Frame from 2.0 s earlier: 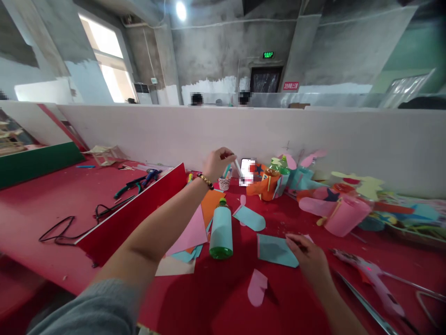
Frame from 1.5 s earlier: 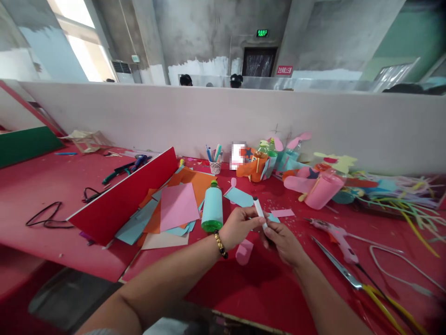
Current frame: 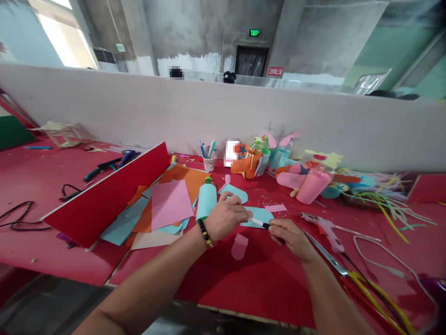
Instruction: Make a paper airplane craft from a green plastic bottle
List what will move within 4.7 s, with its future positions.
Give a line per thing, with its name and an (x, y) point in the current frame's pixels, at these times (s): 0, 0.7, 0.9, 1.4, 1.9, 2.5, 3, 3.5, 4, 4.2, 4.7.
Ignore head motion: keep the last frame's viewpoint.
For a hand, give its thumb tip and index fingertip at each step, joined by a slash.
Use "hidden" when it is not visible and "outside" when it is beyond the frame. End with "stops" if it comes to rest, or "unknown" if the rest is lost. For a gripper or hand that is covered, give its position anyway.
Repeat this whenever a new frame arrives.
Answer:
white marker pen: (254, 221) (255, 226) (259, 224) (281, 210) (279, 211) (280, 211) (281, 210) (280, 209) (283, 207) (282, 205) (265, 209)
black marker cap: (268, 226) (268, 230) (272, 226) (311, 216) (306, 215) (308, 214) (308, 214) (308, 213) (310, 216) (297, 220) (264, 224)
green plastic bottle wrapped in blue paper: (207, 200) (207, 200) (207, 200) (207, 200) (207, 200) (204, 195) (214, 164) stops
left hand: (250, 217)/(254, 221) (250, 221)/(250, 228) (254, 223)/(256, 224) (231, 234)/(239, 198) (216, 222)/(219, 195) (216, 183)/(215, 166) (218, 161)/(208, 136) (221, 165)/(213, 140) (214, 164)/(214, 157) (224, 188)/(222, 186) (226, 187)/(223, 184)
right hand: (269, 226)/(278, 240) (265, 234)/(276, 243) (268, 226)/(275, 237) (288, 207)/(291, 210) (285, 208)/(288, 210) (287, 207)/(289, 210) (287, 207)/(289, 209) (286, 207)/(289, 210) (290, 205)/(288, 206) (281, 207)/(277, 204) (258, 229)/(258, 220)

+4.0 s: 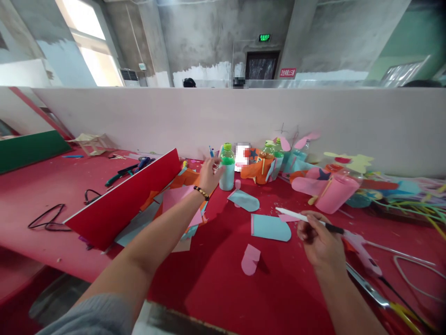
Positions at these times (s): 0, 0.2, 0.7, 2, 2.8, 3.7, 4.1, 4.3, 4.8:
white marker pen: (300, 217) (299, 215) (279, 218) (287, 214) (294, 211) (290, 213) (287, 217) (280, 219) (278, 223)
black marker cap: (334, 229) (317, 233) (279, 234) (283, 229) (293, 225) (297, 225) (312, 216) (304, 223) (297, 225)
light blue paper wing: (245, 201) (245, 201) (246, 201) (240, 229) (241, 224) (237, 217) stops
light blue paper wing: (270, 227) (270, 227) (264, 225) (269, 216) (272, 226) (261, 230) stops
left hand: (224, 169)/(223, 162) (234, 194)/(232, 191) (236, 193)/(233, 189) (244, 229)/(243, 223) (230, 224)/(234, 213) (253, 249)/(259, 237) stops
right hand: (308, 215)/(306, 216) (297, 217)/(293, 214) (271, 240)/(272, 229) (279, 224)/(277, 219) (279, 224)/(284, 214) (284, 219)/(281, 214) (282, 212)/(283, 215) (274, 217)/(272, 218) (267, 219)/(269, 223)

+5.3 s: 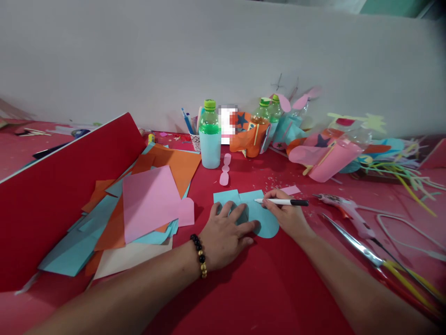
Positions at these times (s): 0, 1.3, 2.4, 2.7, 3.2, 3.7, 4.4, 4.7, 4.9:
white marker pen: (276, 202) (276, 202) (276, 202) (276, 203) (277, 208) (274, 208) (278, 204) (288, 200) (288, 202)
black marker cap: (299, 203) (298, 204) (299, 203) (300, 203) (300, 203) (299, 206) (301, 200) (310, 195) (315, 200)
right hand: (265, 199)/(265, 202) (265, 200)/(266, 203) (264, 199)/(265, 203) (265, 200)/(266, 205) (264, 208)/(268, 214) (262, 205)/(264, 210) (267, 203)/(269, 208) (277, 199)/(279, 205) (275, 199)/(278, 205)

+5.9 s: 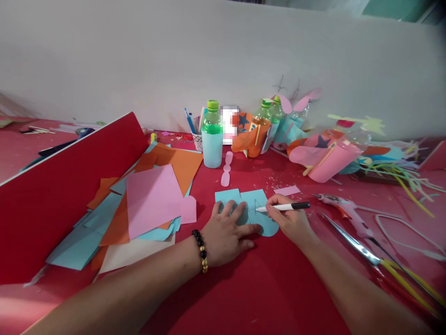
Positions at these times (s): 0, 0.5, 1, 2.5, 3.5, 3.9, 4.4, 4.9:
white marker pen: (277, 207) (276, 217) (291, 208) (268, 211) (289, 210) (293, 204) (288, 203) (283, 209)
black marker cap: (300, 206) (299, 210) (317, 204) (291, 209) (310, 201) (317, 201) (310, 200) (305, 206)
right hand: (267, 206)/(268, 211) (266, 216)/(270, 224) (280, 204)/(283, 211) (260, 208)/(260, 214) (280, 212)/(283, 218) (284, 202)/(285, 208) (280, 201)/(281, 206) (273, 207)/(276, 214)

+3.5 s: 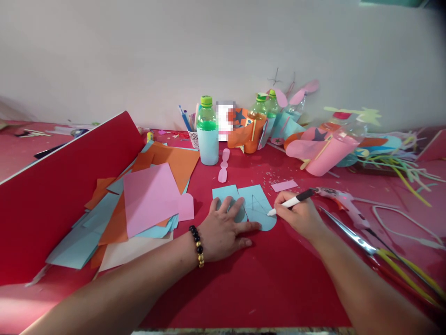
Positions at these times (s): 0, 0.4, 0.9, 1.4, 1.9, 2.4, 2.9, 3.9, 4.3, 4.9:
white marker pen: (286, 204) (289, 198) (284, 197) (279, 204) (272, 211) (289, 199) (287, 197) (289, 194) (275, 206) (265, 209)
black marker cap: (305, 195) (313, 194) (306, 194) (301, 200) (295, 206) (320, 198) (317, 193) (315, 204) (303, 206) (290, 210)
light blue paper wing: (226, 195) (226, 195) (226, 195) (226, 195) (226, 195) (226, 195) (226, 195) (246, 226) stops
light blue paper wing: (257, 207) (257, 207) (257, 207) (257, 207) (257, 207) (257, 207) (257, 207) (261, 196) (255, 191) (255, 191)
left hand: (254, 242)/(261, 225) (254, 243)/(261, 225) (254, 242)/(261, 225) (254, 242)/(261, 225) (254, 243)/(260, 225) (255, 245)/(261, 225) (257, 247)/(262, 222) (245, 247)/(250, 227) (254, 254)/(255, 223) (246, 257)/(256, 235)
right hand: (276, 207)/(279, 212) (280, 196)/(282, 203) (276, 196)/(277, 200) (270, 202)/(272, 208) (262, 211)/(266, 217) (277, 197)/(277, 200) (276, 194)/(276, 197) (281, 189)/(273, 182) (262, 203)/(264, 208) (253, 207)/(256, 212)

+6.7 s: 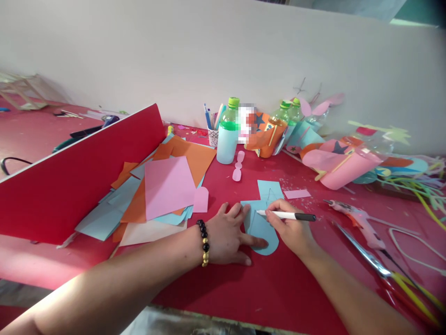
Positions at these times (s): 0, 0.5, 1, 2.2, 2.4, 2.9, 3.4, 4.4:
white marker pen: (279, 214) (276, 213) (286, 219) (269, 221) (277, 218) (290, 209) (290, 211) (280, 250)
black marker cap: (305, 217) (300, 215) (307, 213) (293, 222) (301, 215) (320, 202) (314, 198) (265, 213)
left hand: (255, 264)/(269, 244) (255, 264)/(268, 244) (255, 265)/(268, 243) (255, 265)/(266, 244) (255, 264)/(268, 243) (255, 264)/(270, 242) (264, 221)/(260, 219) (273, 210)/(270, 203)
right hand: (267, 210)/(270, 216) (265, 209)/(269, 215) (274, 219)/(281, 225) (257, 218)/(261, 224) (265, 215)/(270, 222) (278, 205)/(281, 215) (276, 206)/(283, 223) (274, 240)/(275, 249)

